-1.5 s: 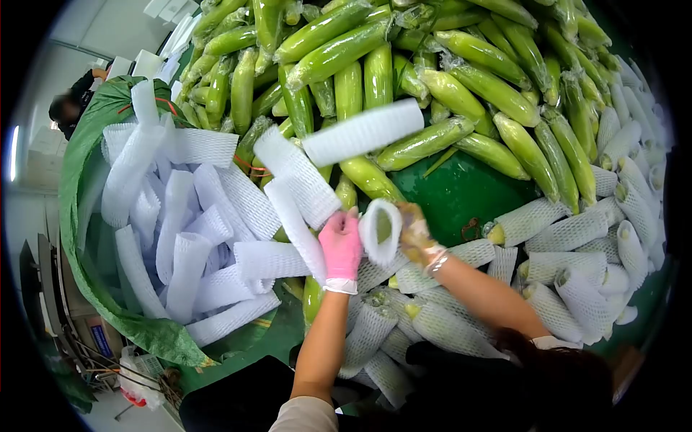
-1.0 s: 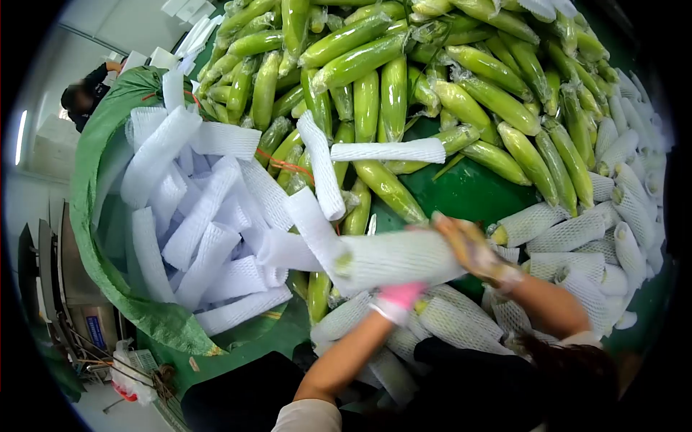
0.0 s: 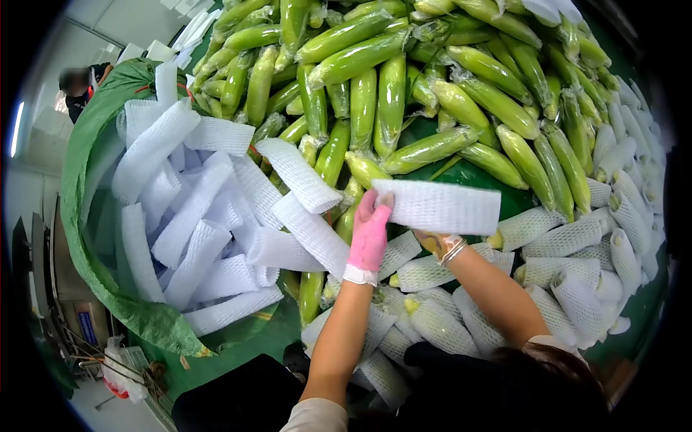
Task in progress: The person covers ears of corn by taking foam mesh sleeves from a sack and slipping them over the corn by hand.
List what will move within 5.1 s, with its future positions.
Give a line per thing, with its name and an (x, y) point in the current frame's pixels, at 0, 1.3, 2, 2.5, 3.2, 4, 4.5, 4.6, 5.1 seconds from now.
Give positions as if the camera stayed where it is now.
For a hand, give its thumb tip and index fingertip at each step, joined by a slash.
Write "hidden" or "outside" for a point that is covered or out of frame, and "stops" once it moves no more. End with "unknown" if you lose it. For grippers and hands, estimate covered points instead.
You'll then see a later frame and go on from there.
white foam mesh sleeve: (438, 207) (404, 210) (507, 343) hidden hidden hidden hidden hidden hidden
ear of corn: (376, 181) (410, 213) (503, 340) hidden hidden hidden hidden hidden hidden
white foam mesh sleeve: (298, 175) (298, 175) (298, 175) (324, 166) (402, 182) (485, 152) (563, 279) (577, 299) hidden
ear of corn: (430, 150) (430, 150) (430, 150) (430, 150) (430, 150) (462, 155) (567, 285) (580, 306) hidden
white foam mesh sleeve: (314, 234) (314, 234) (314, 234) (314, 234) (314, 234) (314, 234) (314, 234) (314, 234) (299, 228)
left hand: (390, 200)/(386, 187) (378, 193)/(386, 201) (447, 272)/(451, 270) (371, 239)/(377, 230) (383, 152)/(371, 156) (426, 141)/(433, 148) (461, 210)/(458, 205) (435, 219)/(434, 215) (355, 230)/(355, 225)
right hand: (409, 200)/(404, 190) (409, 180)/(411, 184) (523, 283)/(527, 243) (297, 134)/(282, 115) (421, 171)/(418, 165) (476, 126)/(466, 128) (541, 263)/(550, 213) (551, 280)/(561, 224) (282, 208)/(281, 179)

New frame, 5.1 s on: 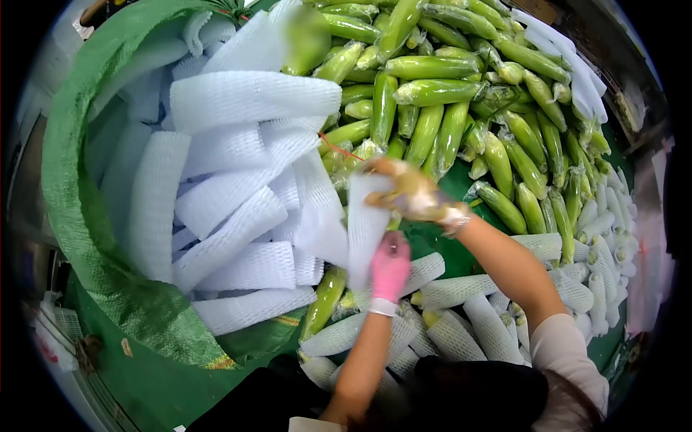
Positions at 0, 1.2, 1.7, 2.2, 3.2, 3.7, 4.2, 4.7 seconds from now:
white foam mesh sleeve: (365, 227) (358, 258) (445, 175) (400, 194) (543, 333) hidden hidden hidden
ear of corn: (387, 167) (387, 167) (387, 167) (403, 197) (541, 331) hidden hidden hidden
white foam mesh sleeve: hidden (475, 216) (475, 216) (475, 216) (479, 220) (364, 285) (316, 306) (304, 338)
ear of corn: (323, 302) (323, 302) (323, 302) (323, 302) (323, 302) (323, 302) (333, 295) (343, 287)
left hand: (397, 243)/(395, 239) (375, 265)/(370, 253) (431, 171)/(437, 172) (393, 181)/(396, 179) (445, 250)/(442, 249) (382, 252)/(383, 240) (310, 301)/(303, 289) (281, 319)/(297, 310)
right hand: (371, 200)/(369, 171) (385, 253)/(393, 250) (451, 157)/(444, 162) (429, 186)/(425, 186) (501, 214)/(521, 195) (386, 246)/(387, 236) (342, 285)/(334, 286) (342, 317)/(345, 312)

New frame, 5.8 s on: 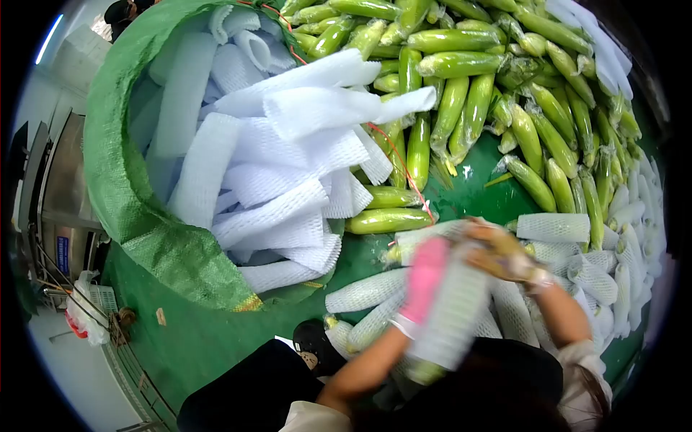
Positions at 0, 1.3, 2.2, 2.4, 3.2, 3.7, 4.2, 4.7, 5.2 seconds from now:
white foam mesh sleeve: hidden (458, 239) (369, 234) (368, 236) (516, 172) (497, 176) (518, 192) (516, 204) (509, 207)
ear of corn: hidden hidden hidden hidden (491, 168) (496, 175) (518, 197) (515, 210) (509, 212)
white foam mesh sleeve: hidden (479, 308) (478, 292) stops
white foam mesh sleeve: hidden (404, 138) (446, 173) stops
white foam mesh sleeve: hidden (408, 255) (342, 254) (339, 258) (391, 215) stops
left hand: (447, 261)/(447, 252) (422, 217)/(428, 213) (363, 223)/(360, 221) (368, 221)/(364, 218) (486, 142)/(492, 149) (494, 168)/(492, 171) (510, 198)/(517, 201) (504, 223)/(505, 227) (506, 228)/(508, 229)
right hand: (459, 266)/(455, 247) (427, 177)/(427, 188) (366, 238)/(366, 230) (372, 234)/(371, 226) (511, 154)/(507, 160) (525, 167)/(526, 163) (539, 223)/(531, 200) (542, 217)/(526, 215) (535, 223)/(520, 217)

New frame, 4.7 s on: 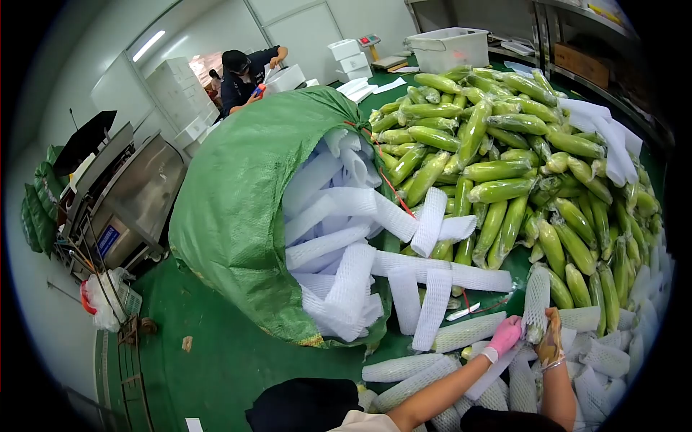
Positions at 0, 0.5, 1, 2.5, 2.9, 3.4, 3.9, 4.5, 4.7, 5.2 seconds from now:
green woven sack: (276, 216) (276, 216) (276, 216) (276, 216) (276, 216) (274, 205) (285, 185) (284, 189) (286, 206) (286, 206)
white foam mesh sleeve: (536, 302) (530, 305) (529, 306) (543, 335) (543, 335) (543, 335) (543, 335) hidden hidden hidden
ear of corn: (535, 308) (530, 310) (528, 310) (541, 335) (541, 335) (541, 335) (541, 335) hidden hidden hidden
white foam mesh sleeve: (493, 373) (493, 373) (493, 373) (493, 373) (493, 373) (482, 363) (482, 360) (503, 344) (497, 325) (369, 355)
left hand: (523, 318)/(525, 322) (524, 321)/(526, 322) (522, 320)/(526, 323) (519, 325)/(520, 328) (433, 344)/(444, 325) (317, 273)/(319, 245) (302, 193)/(289, 181) (325, 255)/(319, 220) (350, 325)/(363, 305) (363, 326)/(374, 323)
right hand: (552, 307)/(540, 308) (546, 313)/(535, 310) (543, 314)/(533, 311) (581, 351)/(587, 342) (521, 347)/(539, 329) (492, 355)/(516, 333) (492, 357)/(519, 336) (529, 336)/(542, 318) (526, 318)/(537, 300) (373, 331)/(379, 331)

